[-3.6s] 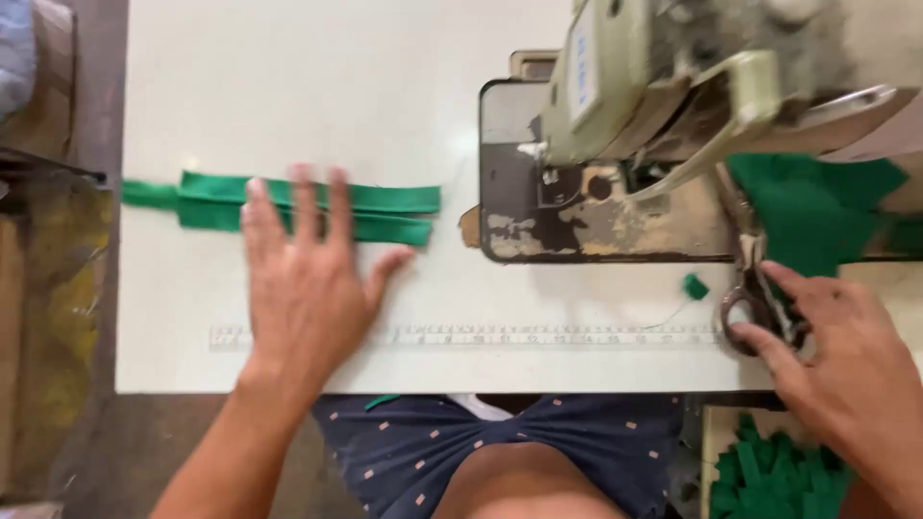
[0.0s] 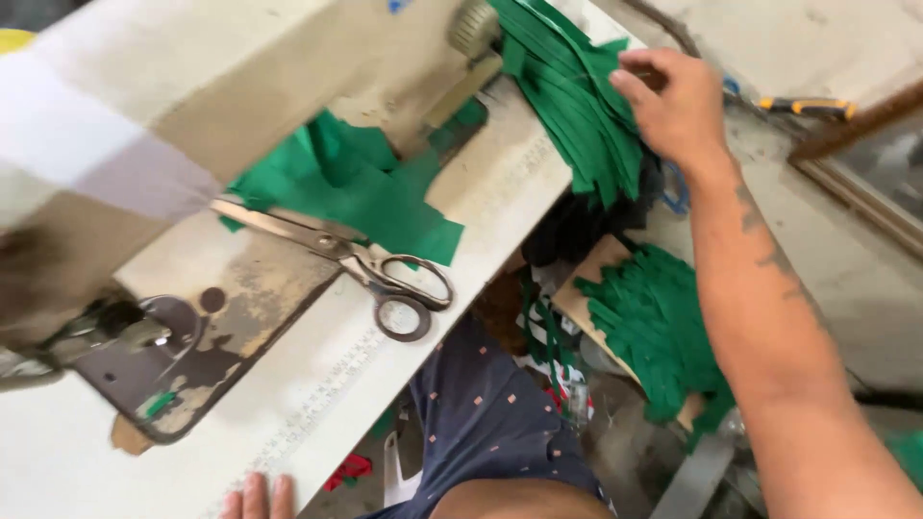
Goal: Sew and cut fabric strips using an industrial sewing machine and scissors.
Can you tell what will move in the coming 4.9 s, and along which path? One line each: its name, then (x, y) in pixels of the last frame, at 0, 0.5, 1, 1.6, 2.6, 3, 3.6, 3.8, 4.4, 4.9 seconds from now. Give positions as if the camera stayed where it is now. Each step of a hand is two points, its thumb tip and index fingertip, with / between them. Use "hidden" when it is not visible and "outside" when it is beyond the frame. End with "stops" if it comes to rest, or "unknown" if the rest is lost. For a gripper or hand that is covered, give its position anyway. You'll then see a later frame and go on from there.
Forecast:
narrow green zipper tape: hidden outside (269, 479) (152, 509) outside stops
wide green fabric strip: hidden hidden hidden hidden outside (331, 499) outside outside outside outside
right hand: (617, 78)/(621, 67) outside/(591, 10) outside (310, 173)/(343, 145) outside (313, 462)/(303, 466) (304, 482)/(271, 437) (317, 488)/(301, 465) outside/(272, 500) outside/(269, 513)

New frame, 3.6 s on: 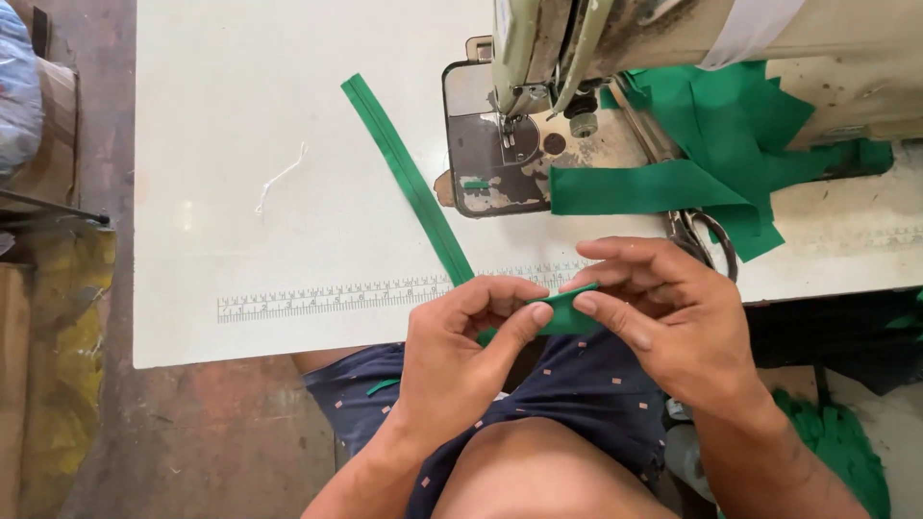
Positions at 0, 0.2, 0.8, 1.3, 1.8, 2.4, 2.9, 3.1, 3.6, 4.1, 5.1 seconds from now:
wide green fabric strip: (565, 311) (558, 323) (547, 342) (558, 306) (549, 336) (462, 328) (418, 254) (423, 252) (426, 245) (437, 255) (427, 253)
left hand: (545, 311)/(543, 301) (544, 315)/(543, 311) (546, 329)/(539, 318) (524, 325)/(544, 310) (556, 323)/(550, 297) (400, 234)/(400, 249) (356, 146)/(341, 173) (368, 150)/(369, 165) (378, 154)/(365, 166) unknown
right hand: (581, 299)/(585, 249) (576, 312)/(574, 288) (562, 323)/(563, 289) (553, 327)/(562, 294) (564, 311)/(557, 301) (486, 391)/(482, 375) (474, 369)/(472, 383) (479, 365)/(477, 377) (482, 371)/(479, 380) (488, 370)/(484, 380) (490, 310)/(471, 264)

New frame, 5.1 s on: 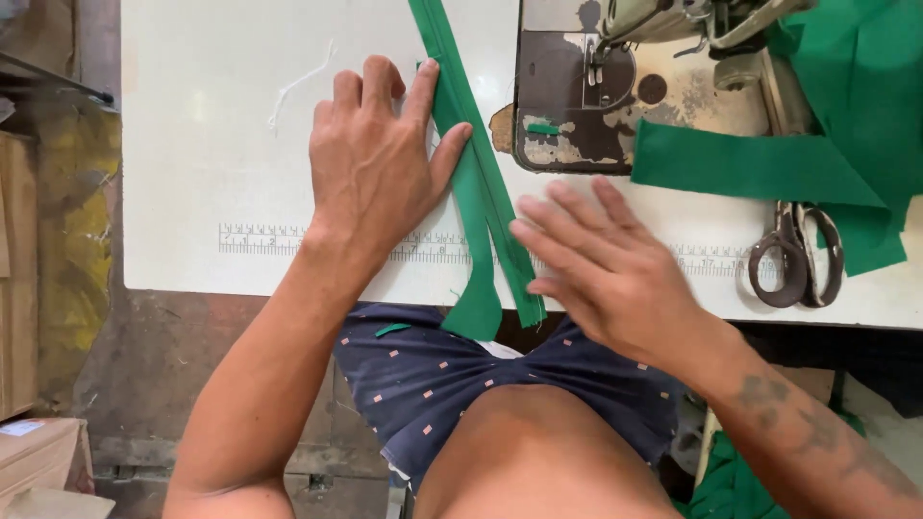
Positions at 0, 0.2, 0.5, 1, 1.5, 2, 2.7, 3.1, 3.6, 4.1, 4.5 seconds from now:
narrow green zipper tape: (475, 130) (471, 136) (479, 142) (518, 172) (526, 195) (561, 190) (565, 182) (567, 191) (566, 191) (567, 185) (569, 174)
wide green fabric strip: (470, 202) (462, 202) (472, 203) (500, 219) (513, 244) (539, 223) (538, 212) (533, 223) stops
left hand: (467, 127)/(424, 65) (466, 126)/(426, 65) (476, 137)/(443, 76) (519, 175)/(489, 106) (523, 210)/(500, 139) (558, 191)/(544, 118) (564, 165)/(559, 98) (564, 158)/(557, 90) (563, 157)/(553, 88) (565, 162)/(557, 94) (564, 160)/(562, 114)
right hand: (537, 283)/(526, 229) (521, 290)/(503, 243) (518, 304)/(503, 259) (521, 345)/(513, 297) (607, 175)/(616, 131) (546, 236)/(558, 161) (554, 216)/(565, 144) (557, 212)/(566, 139) (559, 213)/(567, 141) (556, 204)/(559, 135) (552, 217)/(561, 126)

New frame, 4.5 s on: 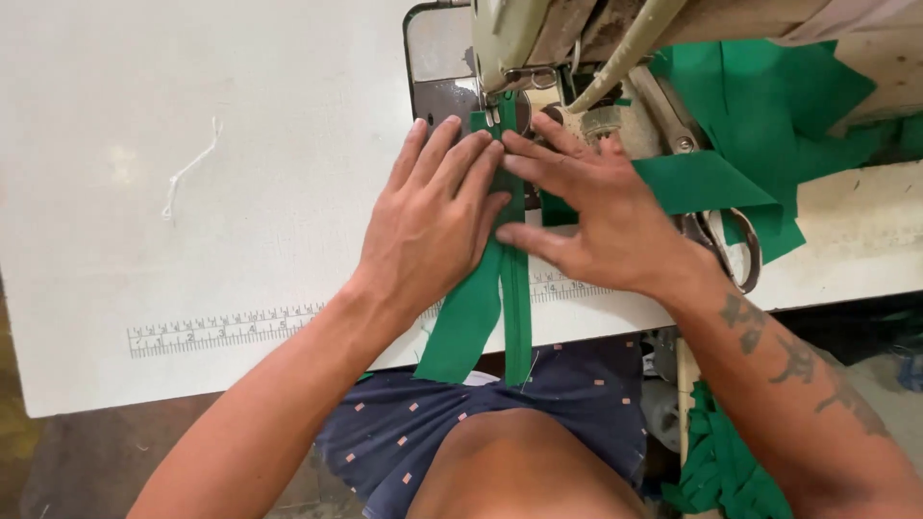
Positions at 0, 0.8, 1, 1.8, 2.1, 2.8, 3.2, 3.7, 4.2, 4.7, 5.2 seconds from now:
narrow green zipper tape: (515, 195) (521, 192) (518, 187) (523, 177) (520, 172) (527, 178) (530, 181) (533, 164) (539, 157) stops
wide green fabric strip: (482, 252) (496, 252) (496, 251) (500, 257) (492, 247) (523, 254) (538, 258) (535, 238) (536, 224) stops
left hand: (505, 189)/(496, 145) (511, 189)/(502, 146) (511, 191)/(501, 148) (515, 216)/(494, 166) (485, 298)/(465, 305) unknown

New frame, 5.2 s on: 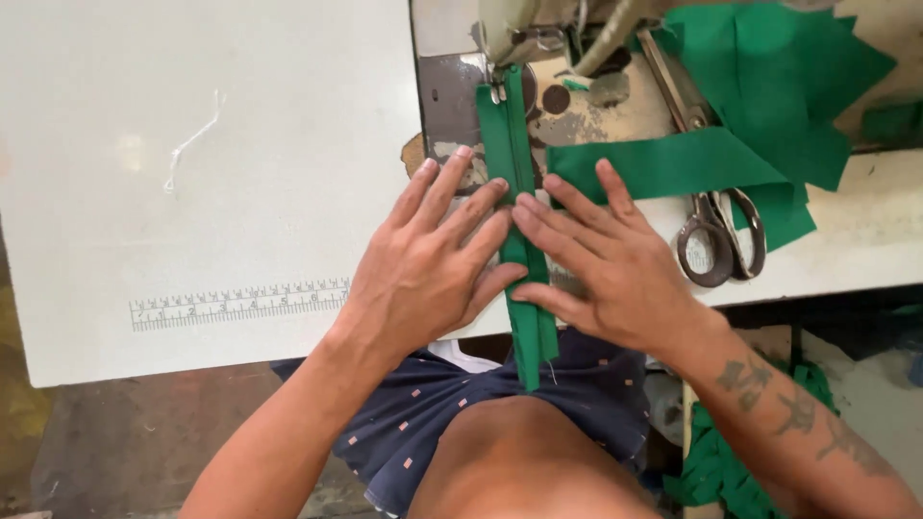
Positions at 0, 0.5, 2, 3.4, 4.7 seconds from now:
narrow green zipper tape: (525, 170) (523, 167) (527, 95) (526, 94) (516, 17)
wide green fabric strip: (512, 238) (507, 230) (518, 141) (516, 141) (491, 68)
left hand: (525, 268)/(505, 211) (521, 267)/(503, 200) (501, 256)/(526, 214) (529, 237)/(523, 192) (513, 4)/outside
right hand: (511, 291)/(512, 211) (503, 285)/(505, 227) (532, 309)/(529, 267) (530, 328)/(528, 269) (505, 258)/(499, 190)

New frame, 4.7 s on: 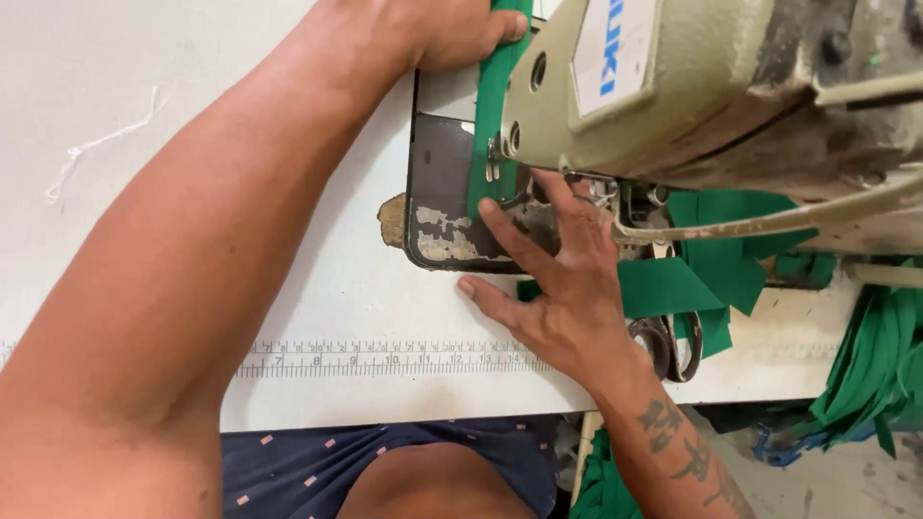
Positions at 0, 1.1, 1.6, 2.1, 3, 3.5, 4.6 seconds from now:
large metal scissors: (663, 288) (663, 288) (663, 288) (663, 288) (707, 347) (548, 420) (698, 289)
narrow green zipper tape: (508, 50) outside outside outside (184, 373) (259, 394) (314, 270)
wide green fabric strip: (490, 94) (488, 32) (484, 38) (275, 24) (283, 353) (343, 349) (375, 317)
left hand: (519, 40)/(487, 21) outside (508, 57)/outside (324, 9)/outside (476, 408)/(400, 302) (507, 410)/(416, 302) (522, 475)/(474, 385)

